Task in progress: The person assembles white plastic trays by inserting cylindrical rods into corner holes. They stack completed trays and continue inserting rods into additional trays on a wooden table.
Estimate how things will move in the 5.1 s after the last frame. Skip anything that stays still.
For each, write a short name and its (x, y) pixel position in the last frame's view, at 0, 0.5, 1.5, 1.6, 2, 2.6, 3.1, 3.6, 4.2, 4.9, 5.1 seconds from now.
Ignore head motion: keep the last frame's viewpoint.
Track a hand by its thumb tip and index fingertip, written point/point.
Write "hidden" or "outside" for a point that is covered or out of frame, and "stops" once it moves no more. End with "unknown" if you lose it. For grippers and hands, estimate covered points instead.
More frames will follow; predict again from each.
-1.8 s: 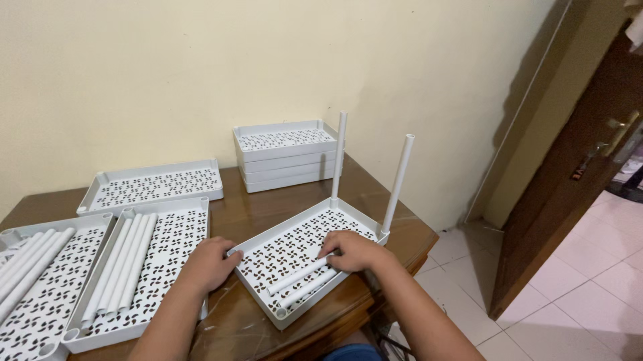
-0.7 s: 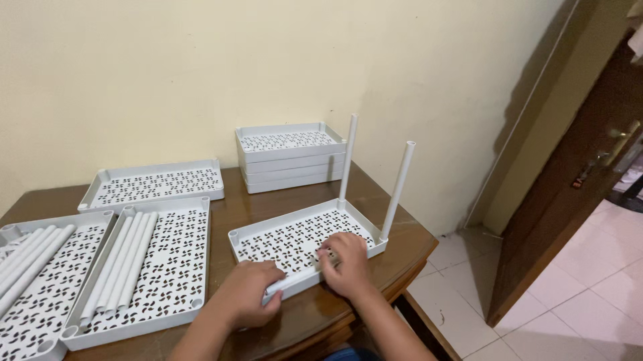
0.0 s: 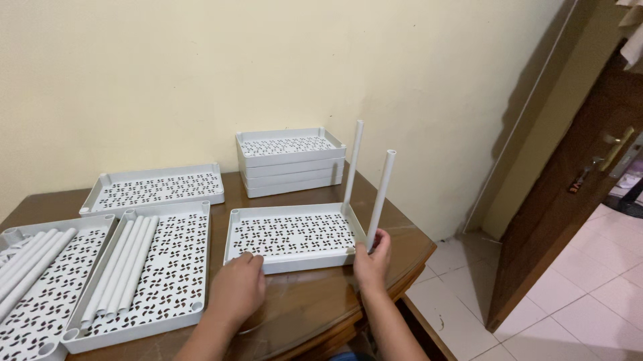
white plastic rod: (380, 200) (338, 218) (256, 228) (253, 227) (248, 224) (248, 222) (245, 223) (246, 223) (249, 224) (244, 198) (269, 213)
left hand: (261, 272)/(259, 267) (273, 282)/(258, 255) (271, 300)/(272, 255) (270, 296)/(269, 256) (274, 280)/(257, 236) (275, 280)/(273, 263) (270, 277)/(264, 249) (271, 281)/(268, 271) (272, 273)/(266, 251) (273, 280)/(270, 258) (274, 276)/(269, 260)
right hand: (359, 240)/(373, 230) (322, 257)/(325, 260) (261, 275)/(270, 271) (256, 264)/(263, 257) (238, 238)/(246, 251) (237, 237)/(254, 251) (234, 246)/(243, 255) (235, 242)/(254, 254) (239, 238)/(245, 256) (237, 225)/(246, 234) (268, 235)/(266, 222)

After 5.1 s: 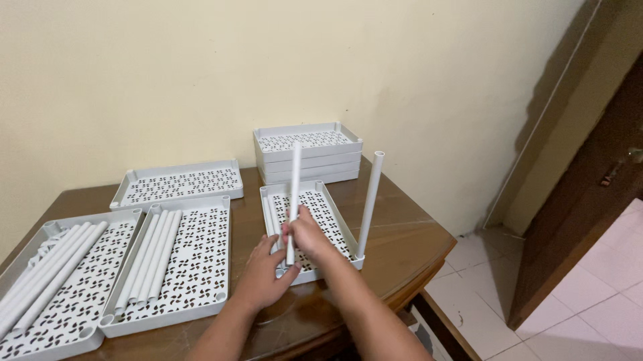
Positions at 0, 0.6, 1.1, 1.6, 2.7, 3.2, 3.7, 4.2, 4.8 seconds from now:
white perforated plastic tray: (310, 227) (307, 223) (308, 225) (307, 225) (295, 231) (291, 231) (284, 234) stops
white plastic rod: (293, 206) (283, 226) (283, 230) (282, 232) (274, 238) stops
white plastic rod: (370, 205) (370, 205) (370, 205) (370, 205) (354, 207) (347, 210) (327, 216) (329, 219) (328, 223)
left hand: (296, 267)/(291, 252) (295, 266)/(284, 252) (302, 279)/(283, 253) (304, 279)/(286, 259) (300, 280)/(290, 273) (308, 287)/(301, 277) (308, 288)/(303, 280) (313, 292)/(311, 279) (315, 296)/(306, 284)
right hand: (290, 228)/(288, 215) (289, 240)/(290, 236) (292, 241)/(288, 239) (289, 242)/(288, 244) (341, 233)/(336, 239) (334, 236)/(329, 238) (315, 247)/(312, 257) (312, 246)/(311, 253) (308, 241)/(312, 267)

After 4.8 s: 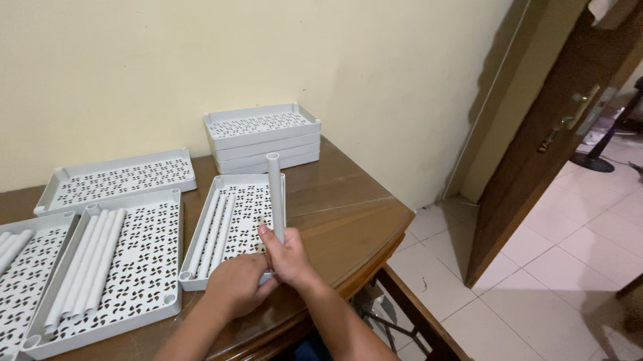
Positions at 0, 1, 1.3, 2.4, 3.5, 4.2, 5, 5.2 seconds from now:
white plastic rod: (276, 208) (275, 204) (274, 204) (280, 206) (260, 173) (256, 205) (243, 220) (231, 220)
left hand: (275, 283)/(265, 272) (274, 284)/(261, 276) (281, 281)/(264, 279) (270, 287)/(261, 272) (280, 278)/(265, 271) (256, 260)/(247, 267) (242, 255)/(228, 262) (242, 256)/(229, 258)
right hand: (264, 228)/(270, 254) (258, 229)/(263, 248) (255, 239)/(277, 251) (262, 227)/(265, 249) (254, 208)/(249, 210) (247, 222)/(250, 217) (237, 235)/(242, 226) (238, 239)/(240, 228)

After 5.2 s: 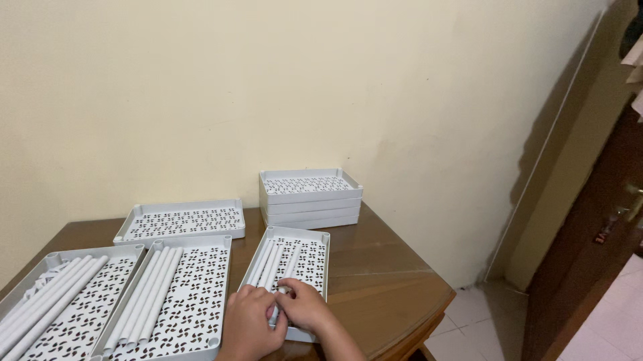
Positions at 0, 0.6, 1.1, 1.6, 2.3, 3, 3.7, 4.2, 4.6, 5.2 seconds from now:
white perforated plastic tray: (289, 278) (286, 278) (280, 280) (283, 279) (297, 272) (287, 273) (283, 277) (313, 297) (299, 297) (299, 297)
white perforated plastic tray: (173, 297) (173, 297) (173, 297) (173, 297) (173, 297) (173, 293) (172, 276) (277, 263) (299, 262) (296, 260)
left hand: (281, 313)/(271, 313) (268, 302)/(258, 292) (286, 319)/(274, 307) (283, 321)/(276, 310) (279, 319)/(275, 308) (230, 347)/(214, 330) (219, 345)/(208, 331) (246, 331)/(245, 313) (246, 313)/(251, 299) (237, 301)/(236, 272)
right hand: (277, 296)/(279, 285) (277, 295)/(280, 295) (313, 292)/(308, 283) (320, 329)/(313, 316) (285, 319)/(283, 312) (273, 329)/(264, 305) (283, 313)/(283, 283) (355, 255)/(369, 242) (365, 261)/(370, 251) (371, 263)/(369, 261)

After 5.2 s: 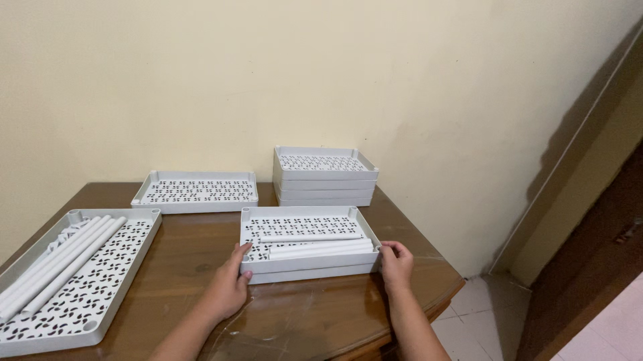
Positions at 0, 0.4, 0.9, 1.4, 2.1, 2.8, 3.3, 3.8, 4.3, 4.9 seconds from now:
white perforated plastic tray: (311, 272) (311, 272) (290, 268) (290, 267) (277, 269) stops
white perforated plastic tray: (308, 238) (309, 238) (289, 235) (289, 233) (275, 233) (267, 270) stops
white perforated plastic tray: (70, 274) (70, 274) (70, 274) (70, 274) (70, 274) (36, 267) (34, 271) (22, 277) (47, 273) (142, 249)
left hand: (249, 272)/(250, 244) (251, 276)/(244, 239) (233, 266)/(225, 240) (230, 266)/(222, 245) (206, 270)/(187, 255) outside outside outside outside (67, 274)/(21, 248)
right hand: (383, 246)/(380, 244) (381, 246)/(378, 240) (352, 256)/(357, 242) (350, 258)/(356, 245) (333, 261)/(342, 237) (103, 347)/(94, 301) (99, 351)/(85, 303) (96, 350)/(85, 297) (114, 338)/(93, 300) (245, 210)/(254, 188)

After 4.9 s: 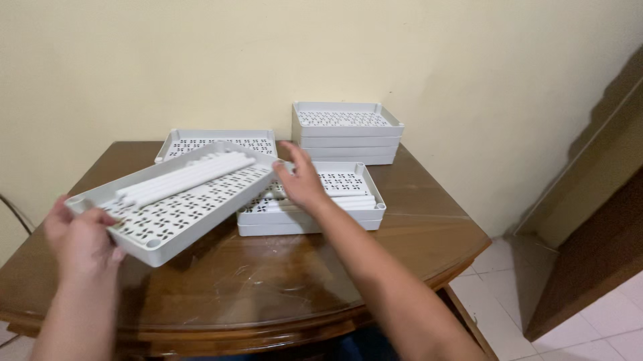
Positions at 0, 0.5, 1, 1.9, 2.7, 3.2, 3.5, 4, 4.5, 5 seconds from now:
white perforated plastic tray: (179, 197) (269, 181) (304, 185) (313, 177) (312, 173) (300, 172) stops
white perforated plastic tray: (219, 141) (219, 141) (219, 141) (219, 141) (219, 141) (219, 141) (219, 141) (185, 148) (126, 174) (124, 175)
left hand: (109, 221)/(64, 196) (197, 174)/(195, 150) (248, 181)/(231, 156) (260, 200)/(244, 173) (263, 205)/(245, 174) (197, 181)/(194, 165) (189, 178)/(182, 153) (174, 176)/(172, 167) (106, 190)/(87, 196) (67, 193)/(34, 196)
right hand: (275, 164)/(282, 142) (349, 173)/(352, 158) (379, 190)/(380, 172) (376, 197)/(386, 178) (372, 197)/(389, 177) (213, 214)/(205, 187) (197, 204)/(204, 175) (187, 210)/(200, 177) (182, 204)/(202, 177) (187, 194)/(195, 185)

